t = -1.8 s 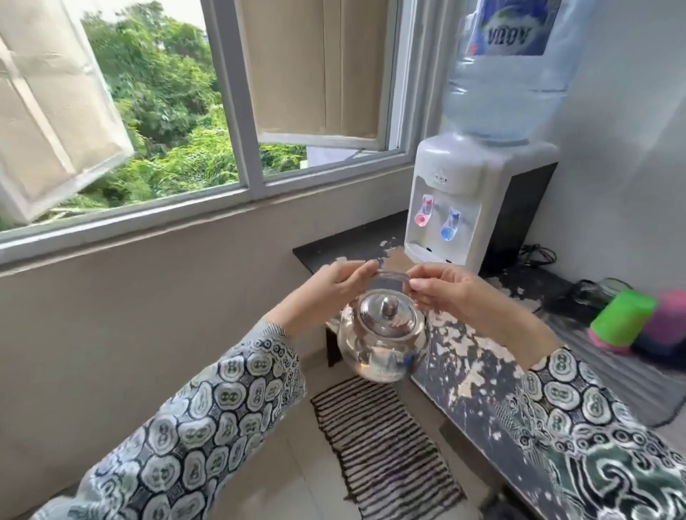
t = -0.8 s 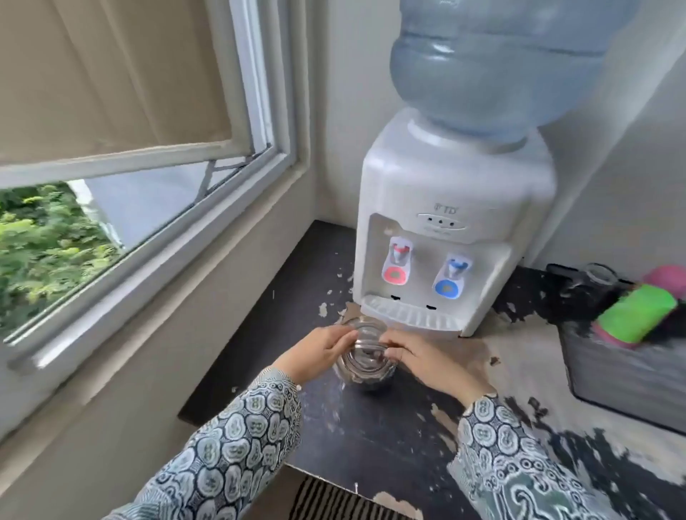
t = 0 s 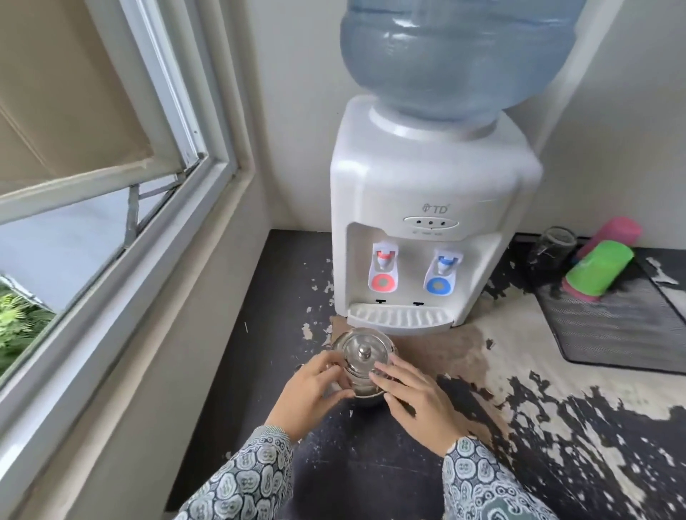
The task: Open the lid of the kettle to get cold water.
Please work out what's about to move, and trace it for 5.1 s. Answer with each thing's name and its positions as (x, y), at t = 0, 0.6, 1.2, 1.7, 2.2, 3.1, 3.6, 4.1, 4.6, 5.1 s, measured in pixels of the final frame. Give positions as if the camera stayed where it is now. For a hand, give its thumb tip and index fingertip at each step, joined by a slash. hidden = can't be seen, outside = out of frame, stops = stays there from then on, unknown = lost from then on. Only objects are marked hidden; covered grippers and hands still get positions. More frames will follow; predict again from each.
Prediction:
small steel kettle: (363, 365) (363, 367) (366, 366) (368, 364) (369, 365) (435, 334) (433, 320) (430, 321) (429, 321) (434, 320)
round steel kettle lid: (363, 353) (362, 353) (377, 333) (443, 358) (451, 368) stops
left hand: (355, 391)/(344, 386) (386, 382)/(361, 327) (383, 382)/(358, 328) (385, 383)/(363, 327) (385, 383)/(358, 329) (448, 367)/(420, 304) (447, 355)/(415, 303) (445, 347)/(416, 292) stops
right hand: (385, 394)/(369, 373) (354, 341)/(363, 349) (380, 312)/(372, 340) (442, 360)/(452, 361) (394, 349)/(397, 339) (449, 299)/(444, 310) (449, 289)/(455, 276) (440, 291)/(446, 298) (461, 282)/(452, 281) (453, 311)/(457, 297)

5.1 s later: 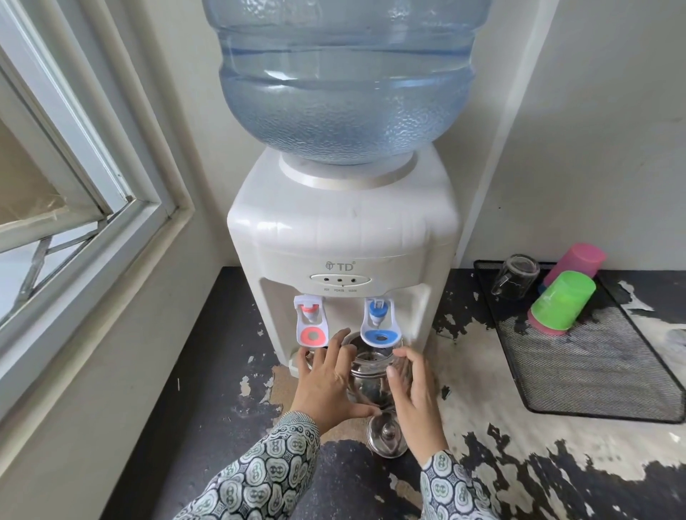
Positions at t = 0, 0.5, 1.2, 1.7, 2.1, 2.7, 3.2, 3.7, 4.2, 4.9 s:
small steel kettle: (373, 375) (376, 373) (376, 371) (375, 372) (375, 372) (375, 373) (378, 373) (378, 374) (369, 377) (354, 395)
left hand: (382, 412)/(352, 345) (383, 413)/(352, 351) (383, 412)/(356, 347) (384, 412)/(355, 346) (384, 412)/(354, 346) (383, 411)/(353, 346) (383, 411)/(355, 348) (383, 412)/(355, 348) (382, 411)/(352, 349) (358, 456)/(333, 385)
right hand: (386, 370)/(390, 353) (374, 387)/(393, 352) (379, 388)/(397, 347) (377, 387)/(397, 347) (376, 386)/(396, 345) (376, 388)/(396, 347) (420, 320)/(402, 331) (386, 320)/(408, 336) (387, 338)/(391, 351) (371, 389)/(382, 367)

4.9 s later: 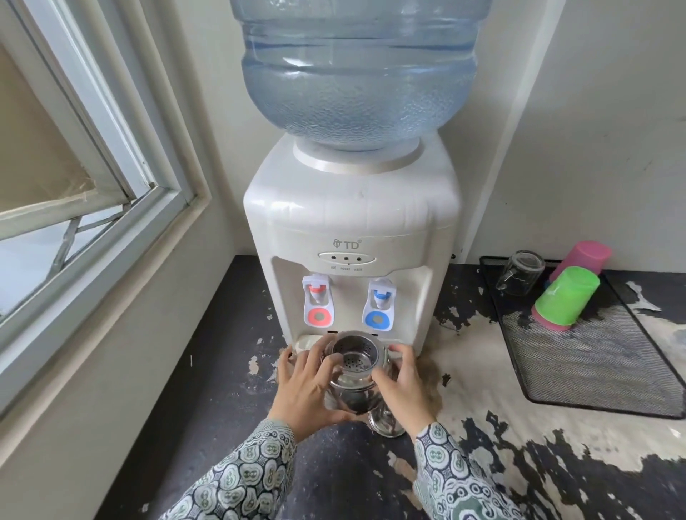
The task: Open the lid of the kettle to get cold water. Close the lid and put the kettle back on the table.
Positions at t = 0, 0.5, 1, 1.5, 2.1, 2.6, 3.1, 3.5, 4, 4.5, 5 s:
small steel kettle: (356, 373) (310, 414) (308, 417) (294, 413) (291, 423) (303, 423) (298, 422) (306, 421) (305, 421) (312, 483) outside
round steel kettle lid: (385, 420) (385, 420) (385, 414) (302, 374) (285, 404) (303, 405) (301, 405) (302, 404) (304, 406) (314, 472) outside
left hand: (358, 429)/(337, 363) (312, 490)/(293, 423) (313, 461)/(275, 385) (291, 454)/(259, 396) (296, 453)/(264, 391) (308, 462)/(272, 389) (308, 461)/(273, 393) (298, 438)/(279, 389) (290, 384)/(276, 407) (301, 398)/(282, 444) outside
right hand: (372, 368)/(384, 347) (325, 427)/(335, 394) (379, 417)/(387, 403) (298, 378)/(305, 364) (277, 400)/(283, 390) (300, 408)/(288, 387) (303, 400)/(294, 364) (293, 369)/(295, 371) (325, 369)/(312, 372) (355, 415)/(350, 468) outside

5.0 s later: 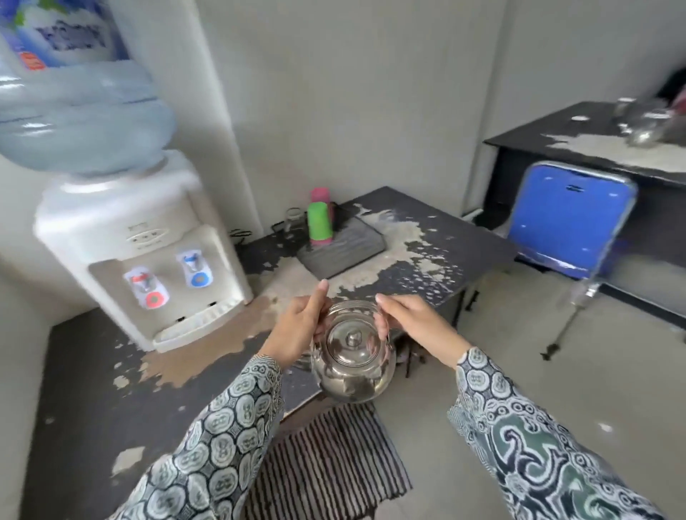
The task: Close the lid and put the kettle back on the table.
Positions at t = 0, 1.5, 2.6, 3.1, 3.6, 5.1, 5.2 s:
small steel kettle: (353, 355) outside outside outside outside outside outside
round steel kettle lid: (353, 340) outside outside outside outside outside outside
left hand: (329, 281)/(322, 322) outside outside outside outside outside outside
right hand: (375, 296)/(379, 329) outside outside outside outside outside outside

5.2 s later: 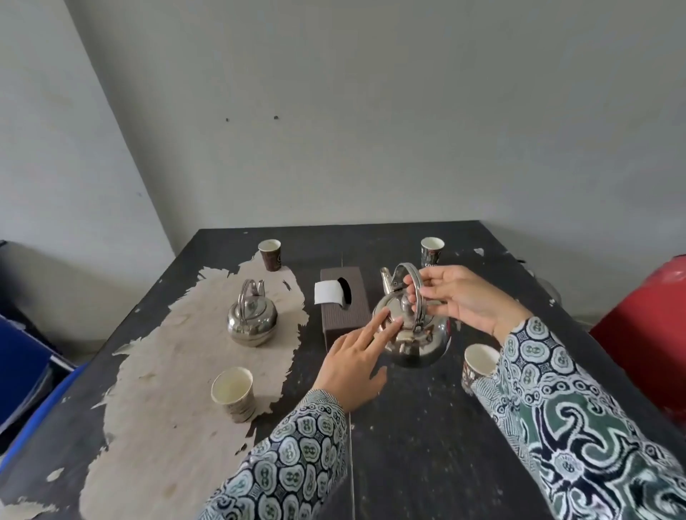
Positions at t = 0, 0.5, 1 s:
small steel kettle: (414, 330) (431, 330) (439, 308)
round steel kettle lid: (408, 313) (427, 317) (439, 297)
left hand: (388, 367)/(400, 315) (410, 354)/(418, 326) (416, 326)/(432, 303)
right hand: (417, 293)/(404, 285) (435, 310)/(425, 307) (447, 309)/(449, 304)

